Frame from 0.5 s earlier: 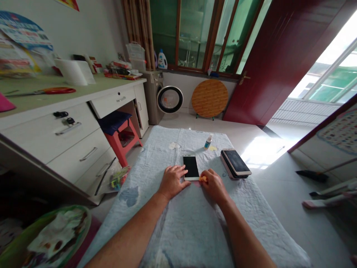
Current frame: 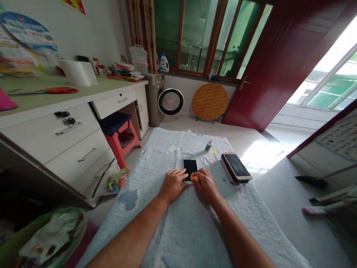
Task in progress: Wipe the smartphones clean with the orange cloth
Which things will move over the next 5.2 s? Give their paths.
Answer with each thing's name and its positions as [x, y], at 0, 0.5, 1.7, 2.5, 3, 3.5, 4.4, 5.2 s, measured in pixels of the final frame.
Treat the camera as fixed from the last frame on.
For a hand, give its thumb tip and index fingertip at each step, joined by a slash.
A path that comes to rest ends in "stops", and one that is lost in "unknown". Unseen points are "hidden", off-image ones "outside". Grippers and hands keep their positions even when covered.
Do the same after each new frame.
white smartphone: [191, 170] [190, 171] [191, 169] [191, 171] [192, 171] [192, 171] [186, 167] [184, 165]
orange cloth: [195, 177] [191, 157] [187, 181] [195, 161] [196, 182] [203, 173] [194, 177] [193, 181]
left hand: [191, 184]/[189, 175] [190, 184]/[190, 176] [188, 182]/[187, 167] [190, 184]/[189, 172] [189, 184]/[189, 173] [188, 184]/[189, 171] [189, 180]/[187, 171] [185, 176]/[180, 161]
right hand: [196, 179]/[191, 179] [193, 158]/[189, 160] [188, 182]/[183, 183] [197, 164]/[193, 163] [197, 185]/[193, 183] [202, 172]/[200, 173] [192, 174]/[190, 174] [189, 179]/[188, 178]

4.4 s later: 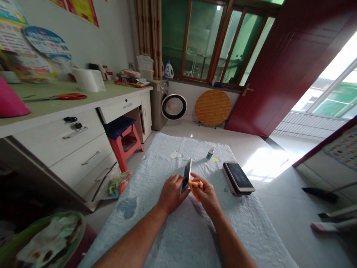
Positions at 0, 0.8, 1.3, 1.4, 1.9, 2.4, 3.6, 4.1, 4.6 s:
orange cloth: [195, 188] [193, 191] [192, 192] [192, 192] [192, 192] [192, 193] [190, 167] [180, 165] [184, 163]
left hand: [189, 190]/[187, 180] [186, 185]/[180, 169] [189, 189]/[181, 170] [189, 190]/[181, 171] [188, 191]/[180, 178] [187, 191]/[179, 176] stops
right hand: [192, 184]/[191, 183] [189, 189]/[188, 187] [189, 190]/[188, 189] [189, 191]/[188, 189] [189, 191]/[188, 189] [190, 192]/[188, 190] [192, 168]/[188, 168] [181, 165]/[179, 167] [186, 164]/[183, 165]

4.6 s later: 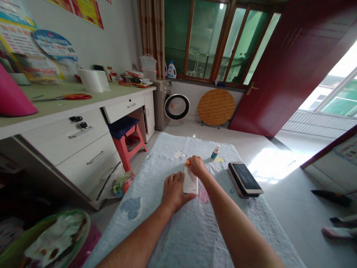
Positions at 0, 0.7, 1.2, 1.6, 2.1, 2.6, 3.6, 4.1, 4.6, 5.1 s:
orange cloth: [188, 162] [189, 162] [185, 166] [191, 186] [194, 186] [194, 183] [186, 164] [192, 163] [197, 177] [197, 190]
right hand: [190, 164]/[187, 164] [191, 164]/[188, 164] [186, 167]/[184, 168] [192, 187]/[189, 190] [192, 188]/[190, 188] [195, 184]/[190, 182] [188, 165]/[184, 165] [193, 165]/[191, 165] [199, 177]/[197, 177] [200, 192]/[197, 191]

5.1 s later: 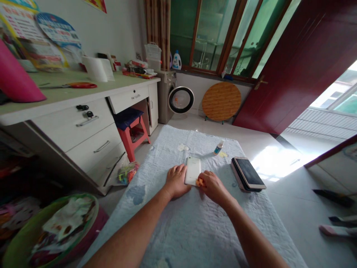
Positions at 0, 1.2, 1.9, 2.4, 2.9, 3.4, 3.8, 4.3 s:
orange cloth: [199, 182] [197, 170] [193, 182] [192, 157] [189, 177] [194, 168] [197, 159] [202, 176]
right hand: [202, 184]/[199, 183] [197, 170]/[195, 171] [193, 182]/[188, 183] [192, 159]/[190, 159] [188, 178]/[184, 180] [194, 168]/[190, 167] [197, 159]/[195, 160] [202, 176]/[200, 177]

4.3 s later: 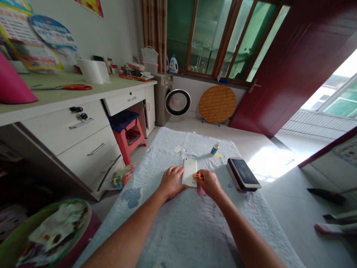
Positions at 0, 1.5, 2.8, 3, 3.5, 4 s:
white smartphone: [190, 173] [191, 172] [204, 167] [205, 168] [212, 165] [245, 165]
orange cloth: [198, 176] [210, 178] [225, 181] stops
left hand: [186, 187]/[185, 169] [201, 189]/[189, 168] [199, 175]/[204, 169] [206, 184]/[207, 170] [204, 194]/[207, 178] [201, 194]/[205, 179]
right hand: [198, 177]/[196, 178] [210, 177]/[208, 178] [204, 173]/[204, 165] [204, 173]/[204, 163] [210, 175]/[220, 157] [242, 170]/[250, 159]

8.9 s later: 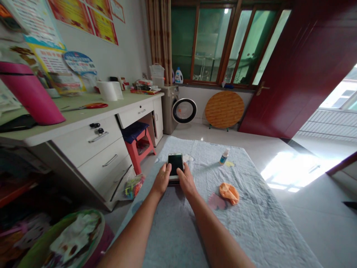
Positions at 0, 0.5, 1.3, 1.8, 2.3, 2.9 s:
left hand: [171, 164]/[174, 163] [169, 162]/[174, 159] [165, 165]/[172, 162] [165, 166]/[171, 162] [167, 165]/[170, 161] [166, 165]/[166, 159]

